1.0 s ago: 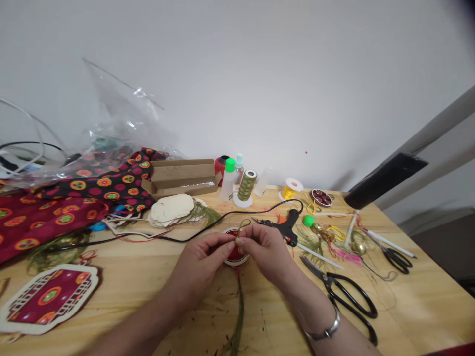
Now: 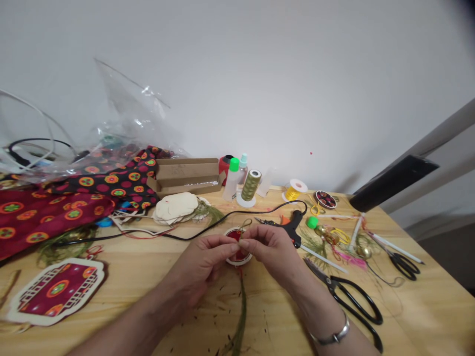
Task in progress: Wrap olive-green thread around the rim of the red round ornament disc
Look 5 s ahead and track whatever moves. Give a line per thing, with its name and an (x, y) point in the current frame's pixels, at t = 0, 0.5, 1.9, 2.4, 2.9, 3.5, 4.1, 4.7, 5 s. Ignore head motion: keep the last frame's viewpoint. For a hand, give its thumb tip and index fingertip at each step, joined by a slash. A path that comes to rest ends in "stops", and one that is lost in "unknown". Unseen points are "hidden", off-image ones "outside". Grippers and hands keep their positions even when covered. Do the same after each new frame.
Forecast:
left hand: (240, 244)/(242, 249) (236, 236)/(238, 237) (243, 245)/(246, 252) (244, 246)/(245, 254) (245, 246)/(246, 253) (241, 243)/(244, 248) stops
right hand: (239, 242)/(240, 243) (247, 237)/(244, 246) (238, 238)/(243, 245) (243, 236)/(251, 244) (243, 236)/(252, 245) (238, 242)/(240, 244) stops

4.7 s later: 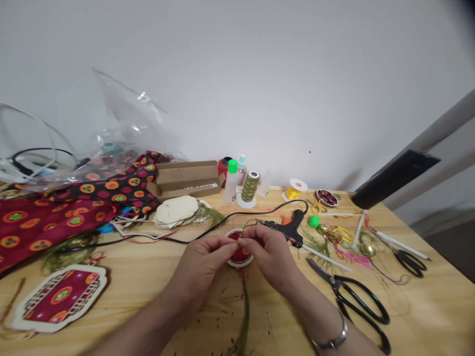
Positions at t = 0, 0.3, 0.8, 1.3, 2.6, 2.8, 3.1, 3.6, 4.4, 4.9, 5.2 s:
left hand: (242, 243)/(245, 250) (242, 245)/(246, 251) (243, 244)/(247, 251) (242, 249)/(244, 256) (226, 234)/(229, 216) (245, 252)/(243, 226) (246, 251)/(247, 232) (244, 249)/(249, 252) (242, 249)/(242, 256) (242, 247)/(242, 253) (238, 243)/(237, 250)
right hand: (243, 240)/(242, 245) (244, 240)/(241, 247) (247, 239)/(245, 248) (248, 237)/(247, 246) (246, 237)/(252, 246) (241, 241)/(246, 248) (240, 243)/(245, 249) (239, 242)/(244, 247) (239, 245)/(244, 251) (239, 242)/(240, 247) (245, 240)/(235, 241)

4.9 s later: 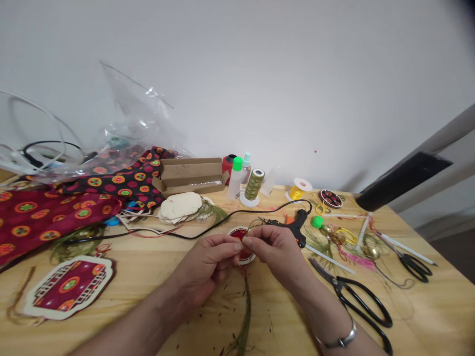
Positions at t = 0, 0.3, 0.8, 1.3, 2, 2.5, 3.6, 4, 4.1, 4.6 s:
thin olive-green thread: (246, 233) (244, 234) (241, 230) (235, 228) (246, 233) stops
left hand: (245, 244)/(244, 250) (241, 240)/(240, 247) (241, 238)/(241, 242) (235, 237)/(232, 242) (246, 246)/(249, 251) (249, 250)/(253, 253) (250, 248)/(251, 254) (249, 248)/(251, 251) (247, 247)/(249, 251) (247, 245)/(249, 253)
right hand: (242, 239)/(243, 244) (248, 237)/(238, 238) (253, 234)/(252, 245) (237, 270)/(235, 279) (244, 238)/(246, 242) (247, 238)/(248, 247) (248, 239)/(247, 247) (249, 237)/(248, 247) (249, 237)/(245, 247) (245, 243)/(247, 247)

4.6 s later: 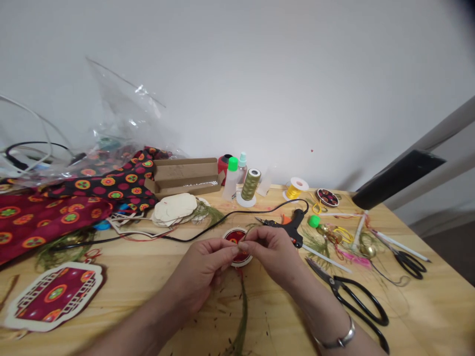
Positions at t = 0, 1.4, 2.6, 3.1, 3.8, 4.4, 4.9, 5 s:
left hand: (242, 247)/(245, 256) (247, 264)/(252, 273) (230, 235)/(235, 240) (250, 258)/(250, 231) (244, 250)/(249, 252) (244, 251)/(249, 254) (239, 245)/(244, 253) (239, 244)/(242, 252)
right hand: (241, 245)/(243, 249) (246, 236)/(254, 245) (248, 236)/(254, 244) (242, 247)/(248, 255) (242, 244)/(246, 249) (240, 245)/(246, 250) (244, 235)/(243, 252) (244, 237)/(241, 250)

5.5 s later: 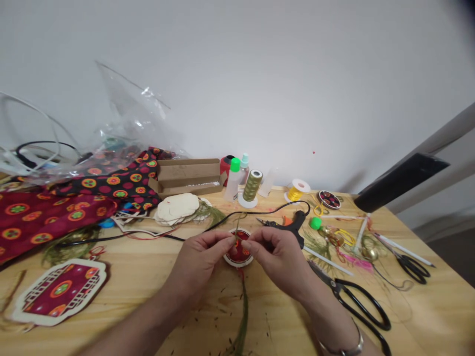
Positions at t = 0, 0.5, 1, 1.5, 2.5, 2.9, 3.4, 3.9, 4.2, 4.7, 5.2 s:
thin olive-green thread: (237, 234) (232, 231) (241, 230) (243, 236) (247, 237) (250, 234) (249, 235) (247, 235) stops
left hand: (238, 239)/(241, 243) (233, 236)/(231, 241) (237, 240)/(239, 244) (245, 245)/(250, 250) (239, 244)/(237, 252) (244, 254)/(251, 258) (242, 259)/(251, 260) (232, 241)/(238, 224) (247, 253)/(250, 233) (245, 252)/(251, 251) (243, 251)/(247, 254)
right hand: (244, 244)/(244, 252) (235, 274)/(231, 281) (243, 232)/(235, 239) (239, 242)/(243, 249) (247, 237)/(250, 249) (246, 236)/(250, 245) (244, 238)/(249, 248) (244, 240)/(249, 250) stops

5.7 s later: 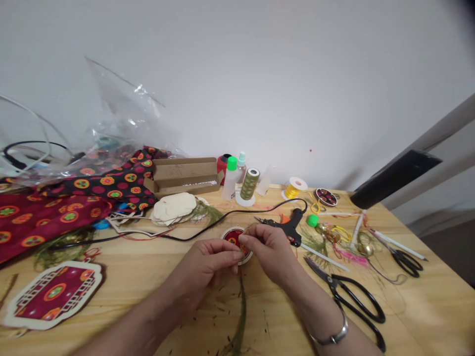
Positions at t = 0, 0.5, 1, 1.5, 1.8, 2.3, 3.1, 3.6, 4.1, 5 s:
thin olive-green thread: (243, 234) (228, 228) (228, 228) (239, 235) (242, 235) stops
left hand: (242, 252)/(243, 259) (231, 236)/(233, 238) (229, 236)/(226, 240) (239, 245)/(242, 252) (242, 246)/(245, 253) (244, 249)/(247, 254) (240, 245)/(243, 253) stops
right hand: (242, 236)/(244, 247) (238, 245)/(234, 254) (231, 260)/(230, 271) (235, 238)/(239, 245) (239, 234)/(242, 243) (244, 237)/(246, 247) (236, 246)/(233, 247) (239, 241)/(242, 248) (242, 238)/(245, 249) (240, 240)/(241, 247)

